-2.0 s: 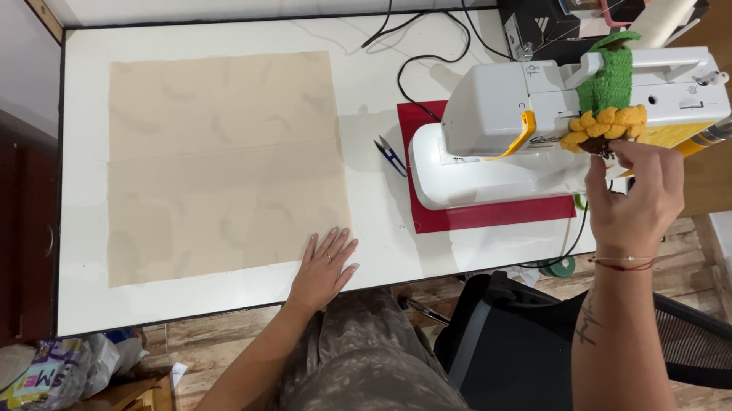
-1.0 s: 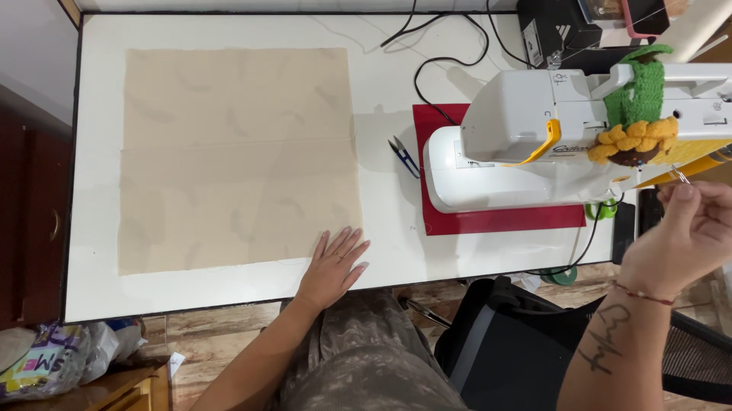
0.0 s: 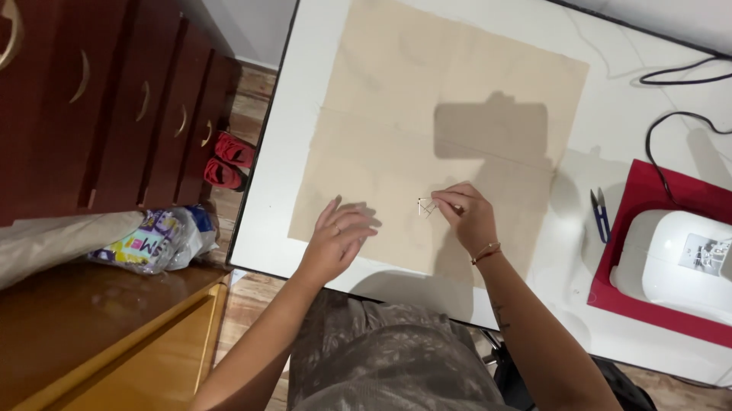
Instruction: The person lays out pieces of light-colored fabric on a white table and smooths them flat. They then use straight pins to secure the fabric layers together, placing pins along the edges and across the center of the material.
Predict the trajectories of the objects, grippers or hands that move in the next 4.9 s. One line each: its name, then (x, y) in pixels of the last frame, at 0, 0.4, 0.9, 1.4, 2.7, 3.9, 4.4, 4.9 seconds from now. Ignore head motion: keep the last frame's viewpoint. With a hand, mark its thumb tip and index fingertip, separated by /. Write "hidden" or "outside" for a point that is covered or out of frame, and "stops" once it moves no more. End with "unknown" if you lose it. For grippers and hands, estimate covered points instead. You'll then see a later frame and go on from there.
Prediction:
straight pin: (431, 199) (463, 150) (452, 152) (448, 155) (447, 153) (442, 150) stops
straight pin: (427, 208) (431, 210) (431, 210) (431, 210) (431, 210) (446, 210) (445, 184) (442, 184)
left hand: (365, 235)/(379, 233) (423, 177)/(433, 168) (427, 173)/(437, 155) (426, 176)/(437, 158) (425, 174)/(433, 156) (422, 211)/(434, 189) stops
right hand: (435, 201)/(433, 195) (463, 153)/(463, 151) (461, 157)/(458, 154) (462, 161)/(451, 155) (456, 165)/(452, 157) (447, 219)/(448, 213) (456, 190)/(447, 187) (451, 190)/(446, 191)

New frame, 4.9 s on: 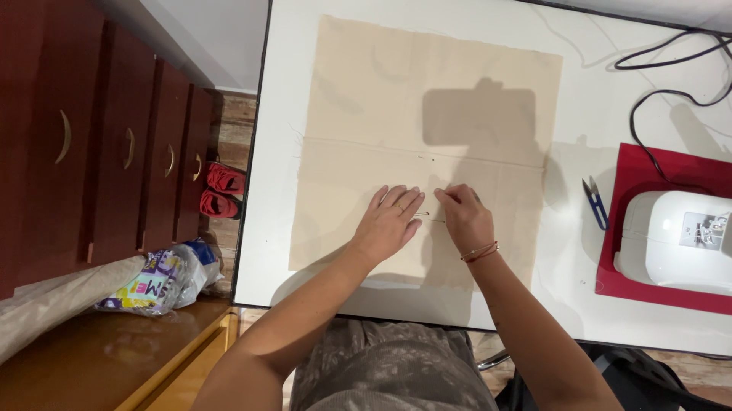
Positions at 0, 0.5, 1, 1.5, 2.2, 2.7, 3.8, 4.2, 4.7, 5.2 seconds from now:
straight pin: (438, 221) hidden hidden hidden (490, 191) (503, 220) (526, 274) (540, 271) (519, 272) (515, 269)
left hand: (419, 223)/(422, 198) (415, 220)/(417, 196) (419, 221)/(423, 201) (415, 220)/(419, 199) (371, 194)/(361, 158) (478, 306)/(491, 271) (500, 307)/(509, 280) stops
right hand: (444, 196)/(439, 198) (444, 195)/(437, 194) (435, 196)/(431, 193) (443, 211)/(439, 197) (485, 197)/(484, 184) (498, 220)/(497, 217) (529, 276)/(522, 273) (543, 273)/(535, 270) (528, 273)/(521, 269) (525, 273)/(519, 270)

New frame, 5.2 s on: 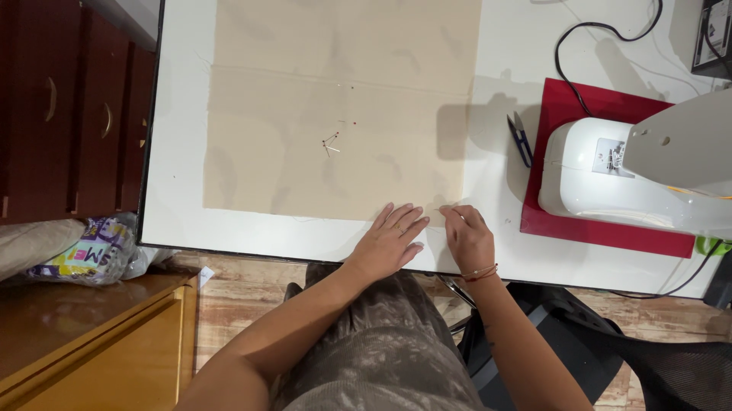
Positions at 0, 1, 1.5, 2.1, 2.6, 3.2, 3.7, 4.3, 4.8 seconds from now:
straight pin: (332, 137) (332, 137) (332, 137) (332, 137) (332, 137) (327, 138) (347, 146) (355, 142) (259, 207)
left hand: (421, 247)/(427, 221) (419, 238)/(426, 216) (393, 223)/(394, 195) (251, 225)/(245, 193) (226, 236)/(235, 210) stops
right hand: (449, 214)/(442, 212) (436, 213)/(433, 208) (441, 226)/(440, 211) (367, 144)/(364, 128) (345, 144)/(341, 133) (329, 137)/(335, 129) (355, 146)/(354, 140) (364, 152)/(364, 145) (273, 210)/(264, 207)

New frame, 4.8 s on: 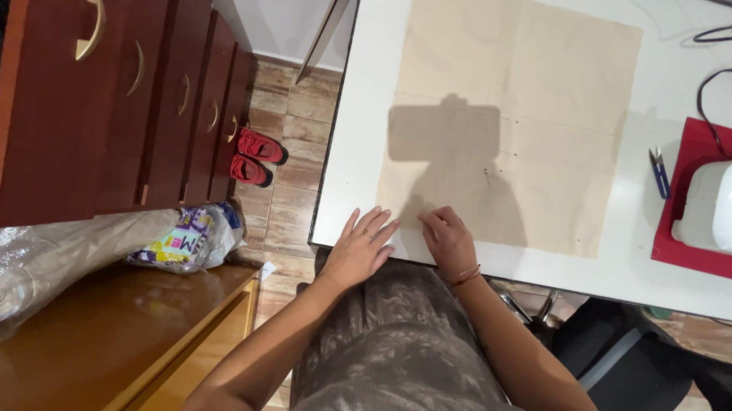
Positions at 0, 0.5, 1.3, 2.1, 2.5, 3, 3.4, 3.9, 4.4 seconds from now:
straight pin: (492, 175) (492, 175) (492, 175) (492, 175) (492, 175) (492, 178) (533, 130) (553, 57) (483, 12)
left hand: (394, 249)/(399, 223) (393, 249)/(398, 223) (402, 247)/(405, 219) (394, 247)/(397, 223) (408, 225)/(407, 211) (437, 210)/(438, 173) (445, 191)/(440, 161) (499, 93)/(498, 62) (422, 9)/outside
right hand: (428, 223)/(421, 219) (427, 223)/(422, 218) (422, 217)/(419, 216) (417, 226)/(415, 219) (502, 191)/(501, 179) (498, 180)/(499, 176) (534, 138)/(532, 132) (557, 64)/(556, 59) (495, 19)/(488, 11)

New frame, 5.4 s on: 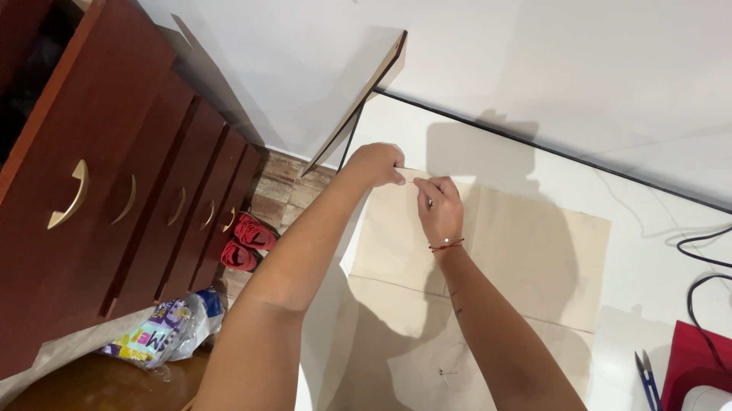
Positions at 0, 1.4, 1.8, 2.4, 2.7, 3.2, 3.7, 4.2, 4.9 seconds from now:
straight pin: (443, 376) (443, 376) (443, 376) (443, 376) (443, 376) (434, 376) (513, 340) (611, 237) (589, 234)
left hand: (403, 183)/(401, 173) (402, 186)/(406, 177) (403, 187)/(410, 181) (411, 200)/(415, 168) (424, 266)/(408, 224) (421, 264)/(410, 224) (455, 268)/(456, 232) (566, 269)/(572, 236) (565, 263)/(568, 236)
right hand: (423, 188)/(415, 184) (418, 193)/(420, 190) (418, 192)/(420, 189) (446, 203)/(446, 190) (463, 335)/(460, 326) (431, 376)/(437, 372) (506, 343)/(505, 337) (606, 234)/(607, 230) (590, 234)/(591, 233)

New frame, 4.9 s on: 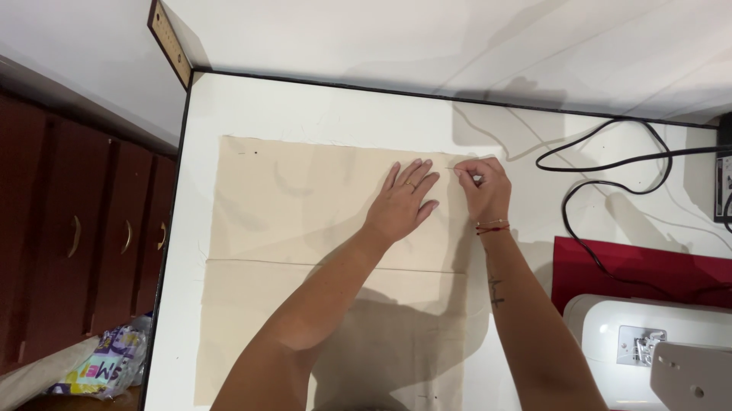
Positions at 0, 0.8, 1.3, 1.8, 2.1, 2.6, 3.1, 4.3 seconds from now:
beige fabric square: (335, 268) (335, 268) (335, 268) (335, 268) (335, 268) (335, 268) (335, 268) (363, 260)
straight pin: (453, 169) (447, 167) (440, 168) (437, 170) (444, 167) (448, 173) stops
left hand: (436, 204)/(436, 176) (437, 199)/(432, 172) (437, 196)/(434, 173) (437, 194)/(436, 174) (437, 195)/(436, 174) (436, 193)/(436, 168) (297, 254)/(281, 219) (247, 239)/(243, 235)
right hand: (458, 169)/(460, 167) (454, 168)/(452, 167) (445, 169)/(447, 169) (442, 169)/(443, 167) (452, 176)/(453, 166) (451, 186)/(455, 166) (471, 185)/(485, 153) (317, 280)/(303, 269)

